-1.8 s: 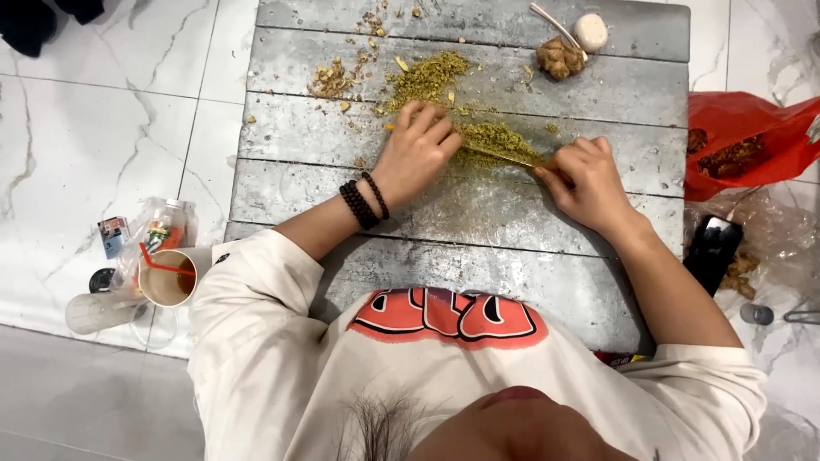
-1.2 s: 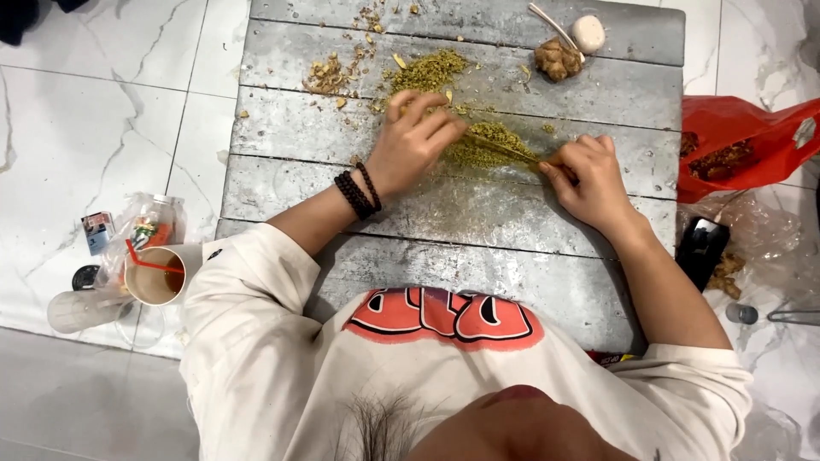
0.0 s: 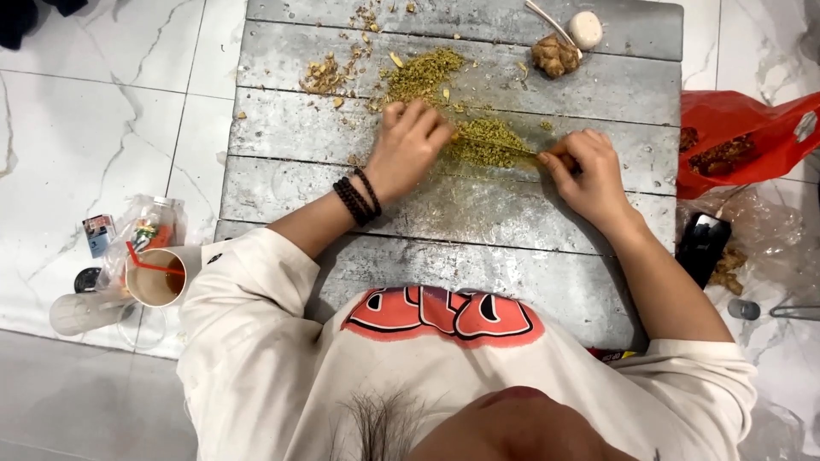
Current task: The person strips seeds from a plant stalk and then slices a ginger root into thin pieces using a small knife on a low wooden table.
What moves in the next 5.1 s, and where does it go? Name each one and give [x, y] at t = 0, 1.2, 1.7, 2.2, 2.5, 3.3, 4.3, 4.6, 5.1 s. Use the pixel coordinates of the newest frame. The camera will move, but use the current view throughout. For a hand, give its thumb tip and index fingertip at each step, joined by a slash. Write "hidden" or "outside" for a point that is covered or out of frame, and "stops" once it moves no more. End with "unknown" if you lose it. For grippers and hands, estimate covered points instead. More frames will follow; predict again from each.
small knife with yellow handle: [469, 140] [477, 125] [483, 125] [481, 125] [485, 128] [482, 121] [469, 157] [451, 168] [436, 149]
left hand: [444, 142]/[450, 133] [457, 126]/[465, 108] [460, 120]/[469, 108] [458, 121]/[462, 113] [460, 132]/[467, 134] [448, 145]/[459, 132] [440, 186]/[445, 167] [424, 192]/[431, 178] [404, 182]/[411, 164]
right hand: [541, 156]/[550, 157] [549, 153]/[559, 160] [552, 157]/[566, 163] [564, 141]/[569, 134] [510, 181]/[503, 158] [496, 179]/[475, 157] [489, 174]/[478, 152] [504, 166]/[481, 142] [503, 170]/[494, 141]

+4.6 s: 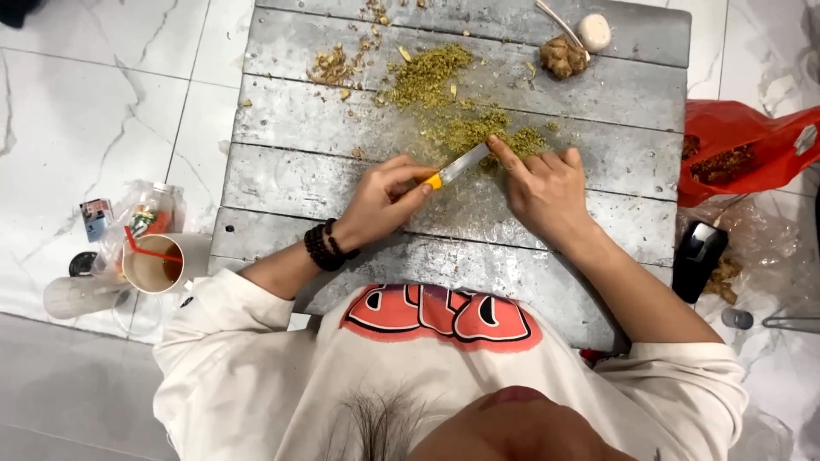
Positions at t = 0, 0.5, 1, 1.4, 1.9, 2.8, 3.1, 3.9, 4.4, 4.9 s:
small knife with yellow handle: [459, 164] [445, 145] [485, 166] [471, 161] [434, 144] [447, 145] [463, 185] [454, 173] [470, 175] [454, 154]
left hand: [431, 188]/[438, 173] [411, 177]/[419, 159] [442, 187]/[445, 177] [433, 193]/[442, 187] [406, 169]/[403, 161] [401, 165]/[405, 155] [421, 195]/[426, 194] [418, 185]/[425, 174] [431, 189]/[434, 180] [414, 174]/[411, 174]
right hand: [512, 164]/[490, 139] [511, 168]/[503, 139] [472, 201]/[461, 174] [487, 183]/[476, 147] [506, 163]/[507, 124] [521, 169]/[522, 125] [526, 186]/[523, 122] [557, 152]/[552, 139] [562, 146]/[556, 137] [560, 149]/[553, 146]

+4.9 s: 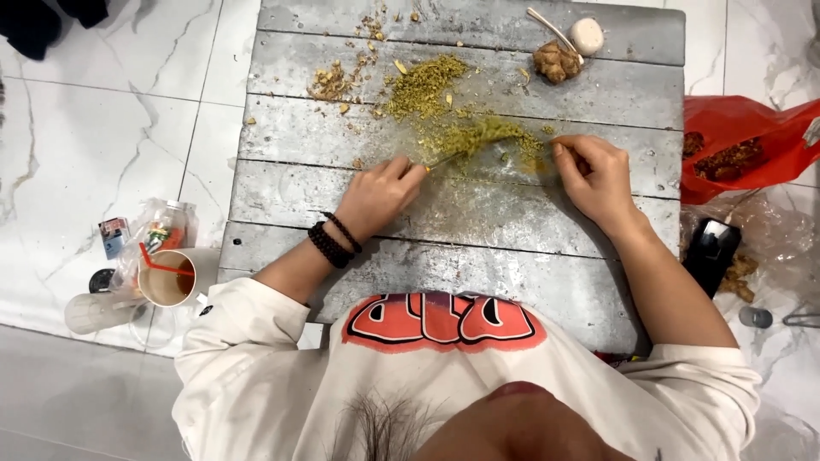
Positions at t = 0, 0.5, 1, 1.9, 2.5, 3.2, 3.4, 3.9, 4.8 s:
small knife with yellow handle: [454, 155] [413, 129] [460, 175] [428, 135] [488, 163] [434, 136] [444, 147] [433, 130] [445, 139]
pile of minced green-yellow bits: [479, 133] [476, 119] [473, 127] [459, 106] [462, 104] [439, 95] [436, 92] stops
left hand: [415, 176]/[412, 176] [389, 159]/[385, 154] [434, 196]/[432, 189] [396, 167]/[402, 147] [444, 192]/[466, 165] [403, 168]/[414, 141] [415, 179]/[431, 155] [406, 165]/[412, 140] [411, 181]/[427, 146]
right hand: [559, 146]/[552, 144] [559, 148]/[553, 144] [567, 140]/[560, 139] [559, 146]/[553, 147] [574, 135]/[563, 137] [575, 132]/[564, 135] [576, 132]/[565, 134] [577, 132]/[567, 134] [595, 125]/[580, 127]

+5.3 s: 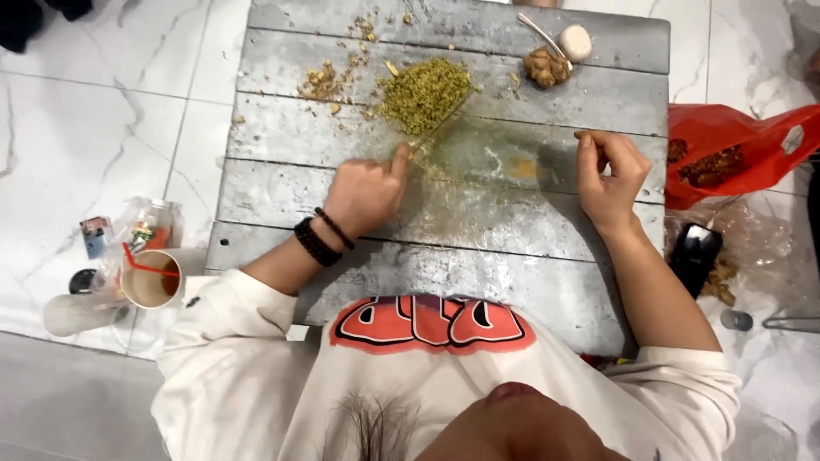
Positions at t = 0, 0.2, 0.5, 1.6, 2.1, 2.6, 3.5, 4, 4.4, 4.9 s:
small knife with yellow handle: [427, 134] [459, 178] [408, 132] [416, 166] [402, 161] [391, 135] [413, 136] [372, 120] [380, 107] [357, 119]
left hand: [394, 175]/[405, 144] [418, 205]/[435, 176] [378, 162]/[384, 135] [385, 178]/[385, 170] [370, 171]/[378, 160] [358, 148]/[366, 136] [381, 150]/[389, 135] [346, 136]/[344, 114] [348, 137]/[355, 131] [311, 135]/[322, 161]
right hand: [587, 134]/[574, 135] [576, 136]/[565, 139] [571, 138]/[560, 142] [563, 143]/[557, 145] [560, 145]/[555, 146] [557, 145]/[553, 147] [447, 174]/[428, 134] [428, 127]/[434, 63] [405, 150]/[392, 87] [432, 126]/[422, 68]

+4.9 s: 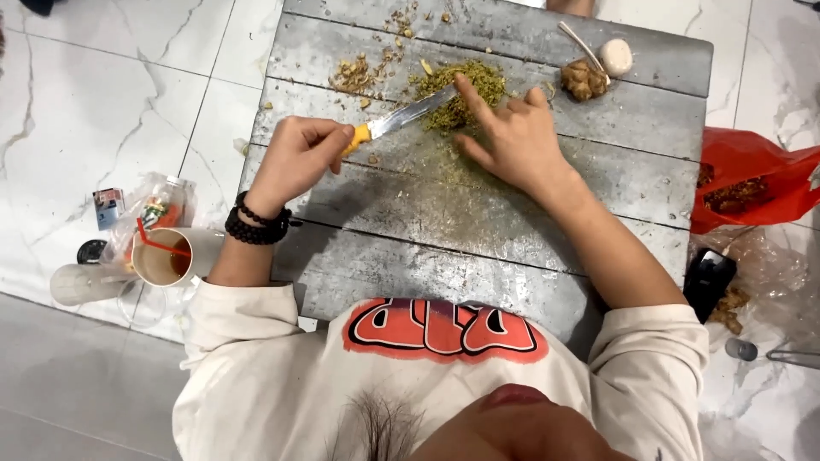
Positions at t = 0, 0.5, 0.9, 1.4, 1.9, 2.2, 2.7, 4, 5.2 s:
small knife with yellow handle: [391, 122] [429, 140] [432, 134] [420, 117] [435, 117] [429, 108] [463, 142] [483, 141] [531, 156]
knobbly brown ginger root: [583, 79] [583, 79] [583, 79] [583, 79] [583, 79] [582, 76] [579, 87] [549, 147] [552, 163]
left hand: [344, 134]/[352, 160] [395, 154]/[400, 134] [396, 152]/[399, 130] [387, 136]/[387, 114] [394, 145]/[400, 120] [394, 143]/[397, 116] [415, 169]/[425, 142] [427, 180]/[464, 145] [492, 187]/[531, 157]
right hand: [460, 134]/[457, 76] [484, 152]/[467, 96] [486, 144]/[468, 105] [494, 117]/[487, 71] [583, 97]/[593, 64] [580, 91]/[591, 62] [568, 95]/[589, 70] [552, 161]/[561, 135] [538, 181]/[552, 151]

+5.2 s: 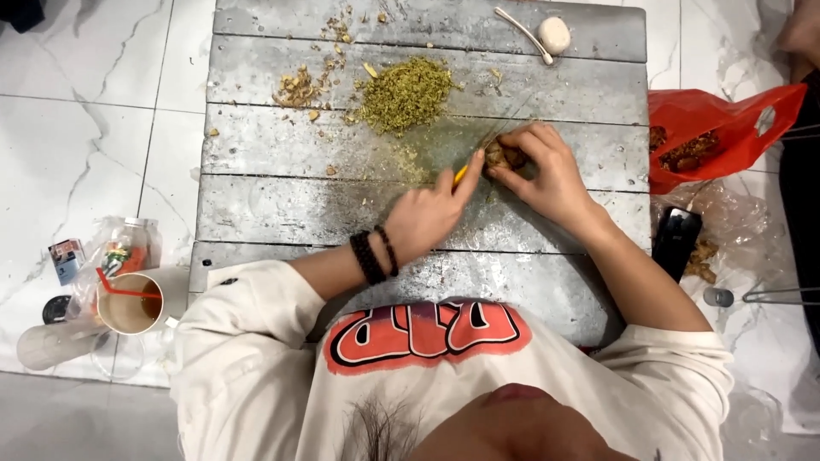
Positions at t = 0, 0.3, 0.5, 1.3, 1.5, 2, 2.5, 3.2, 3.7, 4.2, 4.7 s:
small knife with yellow handle: [482, 150] [471, 175] [486, 147] [471, 168] [478, 157] [484, 151] [485, 152] [479, 162] [468, 162] [482, 153] [488, 152]
left hand: [449, 186]/[482, 152] [440, 214]/[469, 181] [450, 187]/[485, 152] [452, 202]/[466, 171] [456, 200]/[477, 162] [454, 195]/[481, 158] [454, 198]/[480, 163] [453, 209]/[476, 172] [448, 198]/[468, 167] [449, 201]/[479, 161] [455, 195]/[487, 156]

